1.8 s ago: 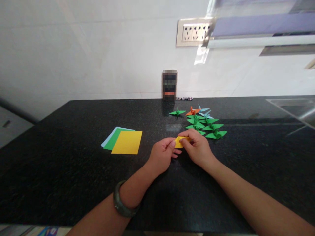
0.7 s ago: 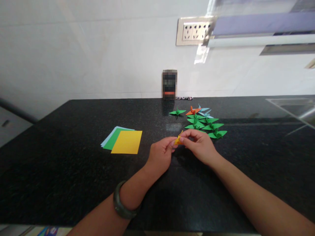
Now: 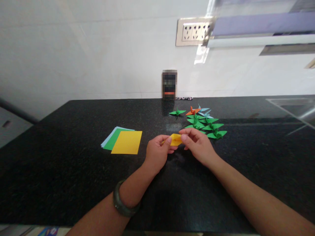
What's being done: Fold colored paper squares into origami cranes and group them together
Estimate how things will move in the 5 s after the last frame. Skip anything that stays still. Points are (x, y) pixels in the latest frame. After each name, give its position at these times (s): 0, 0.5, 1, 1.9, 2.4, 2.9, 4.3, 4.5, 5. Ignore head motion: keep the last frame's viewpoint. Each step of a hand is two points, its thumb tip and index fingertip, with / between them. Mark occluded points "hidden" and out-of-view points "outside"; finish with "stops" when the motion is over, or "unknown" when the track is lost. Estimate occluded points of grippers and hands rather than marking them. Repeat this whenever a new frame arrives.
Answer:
folded yellow origami paper: (176, 140) (180, 143) (180, 142) (176, 146) stops
left hand: (173, 138)/(173, 139) (186, 150)/(180, 154) (177, 139)/(175, 142) (174, 138)/(176, 139) (175, 140)/(174, 137) (176, 142)/(176, 141) (175, 141)/(174, 142) (175, 141)/(174, 143) (176, 142)/(176, 145)
right hand: (180, 136)/(179, 134) (180, 135)/(182, 141) (179, 135)/(178, 142) (178, 139)/(176, 149) (176, 140)/(175, 142) (178, 141)/(177, 140) (175, 139)/(176, 143) (176, 138)/(176, 142) (174, 141)/(175, 142)

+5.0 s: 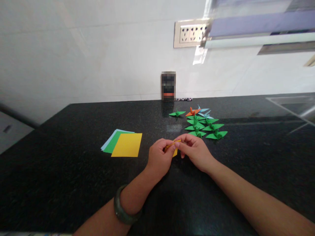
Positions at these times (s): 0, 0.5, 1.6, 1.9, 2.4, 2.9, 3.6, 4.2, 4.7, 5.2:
folded yellow origami paper: (175, 148) (174, 147) (174, 146) (176, 149) (177, 150) (179, 145) (175, 139) (174, 145) (167, 143) (168, 138)
left hand: (176, 144)/(176, 147) (175, 144)/(176, 144) (176, 144)/(169, 139) (179, 144)/(180, 141) (181, 145)/(180, 146) (183, 148)/(180, 154) (166, 135)/(163, 146) (174, 140)/(174, 144) (160, 132)/(163, 135) (172, 139)/(171, 141)
right hand: (174, 143)/(175, 144) (179, 137)/(178, 143) (176, 141)/(178, 144) (177, 142)/(180, 143) (178, 140)/(181, 144) (178, 140)/(183, 147) (180, 137)/(183, 139) (174, 145)/(177, 152) (172, 148)/(173, 153) (177, 144)/(178, 142)

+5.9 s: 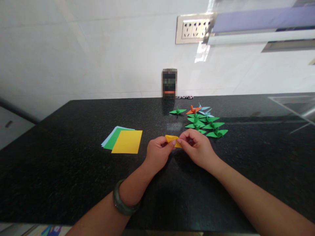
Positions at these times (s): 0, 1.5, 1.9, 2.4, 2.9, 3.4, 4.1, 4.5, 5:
left hand: (176, 142)/(177, 143) (174, 142)/(171, 148) (176, 143)/(175, 151) (174, 142)/(173, 151) (174, 143)/(173, 152) (180, 150)/(175, 152) (175, 145)/(173, 151) (175, 146)/(173, 152) (175, 142)/(170, 145)
right hand: (180, 140)/(181, 143) (178, 148)/(173, 149) (177, 147)/(175, 150) (176, 147)/(175, 151) (176, 146)/(177, 150) (178, 145)/(178, 149) (176, 146)/(175, 140) (177, 145)/(176, 136) (177, 146)/(180, 148)

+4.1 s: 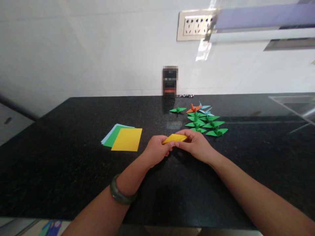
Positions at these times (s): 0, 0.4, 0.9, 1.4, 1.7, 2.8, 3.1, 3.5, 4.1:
left hand: (174, 143)/(172, 149) (175, 143)/(172, 149) (175, 139)/(169, 143) (175, 135)/(174, 141) (172, 135)/(171, 138) (174, 139)/(174, 141) (178, 141)/(176, 143) (178, 141)/(176, 145) (174, 140)/(169, 131)
right hand: (175, 144)/(174, 138) (176, 143)/(176, 134) (176, 143)/(179, 145) (174, 142)/(175, 143) (177, 139)/(181, 133) (178, 145)/(174, 147) (177, 142)/(174, 145) (176, 142)/(177, 145) (179, 144)/(174, 142)

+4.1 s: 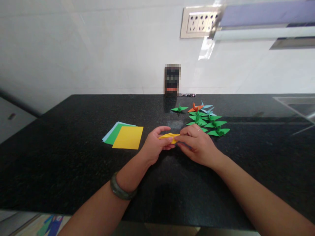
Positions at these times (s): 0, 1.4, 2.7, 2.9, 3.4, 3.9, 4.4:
folded yellow origami paper: (171, 138) (179, 143) (178, 142) (178, 144) (176, 139) (173, 141) (177, 140)
left hand: (175, 139)/(170, 130) (180, 142)/(179, 142) (177, 141)/(178, 141) (178, 141)/(178, 143) (175, 136)/(173, 137) stops
right hand: (181, 143)/(175, 140) (185, 141)/(182, 143) (180, 140)/(180, 142) (180, 141)/(180, 143) (177, 146)/(175, 139) (178, 142)/(176, 145) (176, 142)/(177, 137)

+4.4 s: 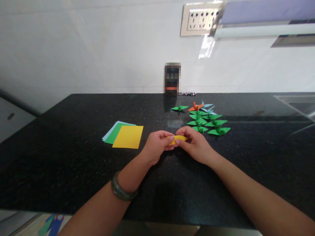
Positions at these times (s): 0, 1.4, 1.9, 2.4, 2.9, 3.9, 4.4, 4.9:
folded yellow origami paper: (177, 139) (173, 137) (177, 138) (176, 139) (174, 135) (175, 133) stops
left hand: (176, 138)/(175, 136) (176, 139)/(176, 138) (177, 137)/(178, 138) (176, 136)/(175, 136) (175, 134)/(173, 137) (177, 136)/(176, 139) (176, 138)/(178, 141) (173, 140)/(176, 144)
right hand: (176, 141)/(177, 137) (180, 137)/(177, 138) stops

